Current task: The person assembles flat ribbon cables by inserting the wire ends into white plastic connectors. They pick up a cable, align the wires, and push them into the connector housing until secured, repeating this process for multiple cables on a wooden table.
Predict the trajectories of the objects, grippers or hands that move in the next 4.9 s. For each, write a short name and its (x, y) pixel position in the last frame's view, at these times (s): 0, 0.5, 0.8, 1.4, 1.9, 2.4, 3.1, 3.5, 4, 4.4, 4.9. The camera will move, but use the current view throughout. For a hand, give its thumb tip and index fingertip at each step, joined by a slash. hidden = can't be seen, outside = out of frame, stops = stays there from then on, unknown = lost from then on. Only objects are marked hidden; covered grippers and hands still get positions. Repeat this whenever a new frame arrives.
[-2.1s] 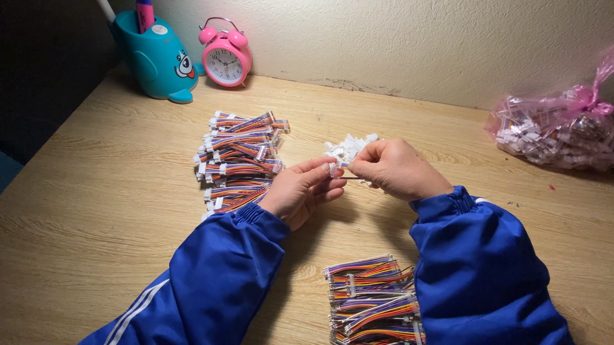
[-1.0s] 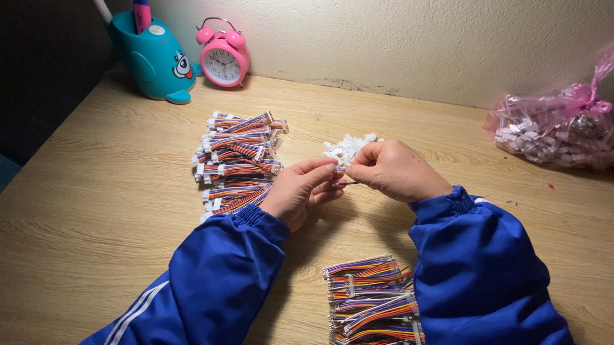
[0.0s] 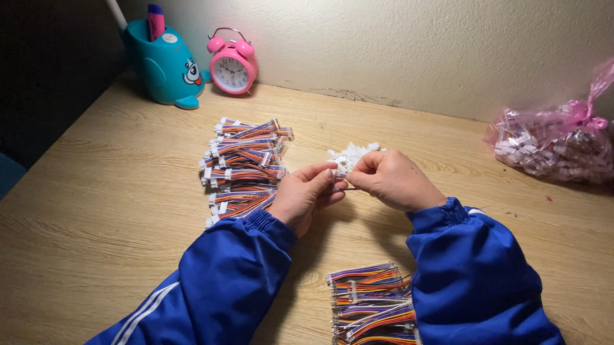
multicolored ribbon cable: (347, 181) (349, 182) (348, 183) (347, 186) (331, 184) (339, 185) stops
left hand: (332, 172)/(336, 166) (336, 173)/(340, 169) (338, 173)/(339, 167) (341, 175)/(340, 167) (325, 174)/(322, 165) (324, 177)/(330, 166) (324, 176)/(330, 166) (326, 177)/(331, 167) stops
right hand: (351, 181)/(357, 184) (355, 183)/(359, 184) (353, 185)/(357, 186) (349, 186)/(354, 188) (336, 186)/(337, 187) (343, 186)/(346, 187) (344, 186)/(346, 188) (345, 186)/(349, 188) stops

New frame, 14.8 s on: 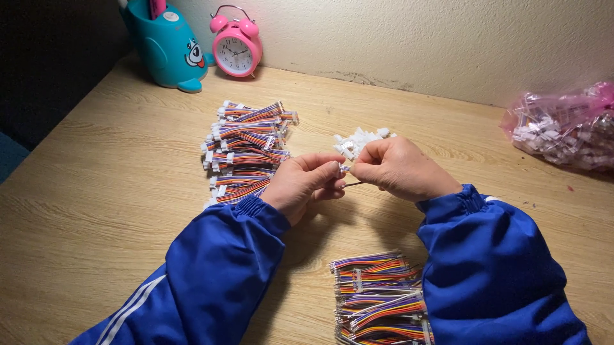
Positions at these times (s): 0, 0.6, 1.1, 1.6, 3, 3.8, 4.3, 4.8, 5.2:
right hand: (354, 175)/(358, 176) (352, 176)/(356, 176) (352, 173)/(354, 170) (353, 176)/(353, 175) (351, 167)/(358, 179) (353, 164)/(360, 173) (351, 165)/(355, 173) (346, 173)/(346, 178) (350, 168)/(354, 175)

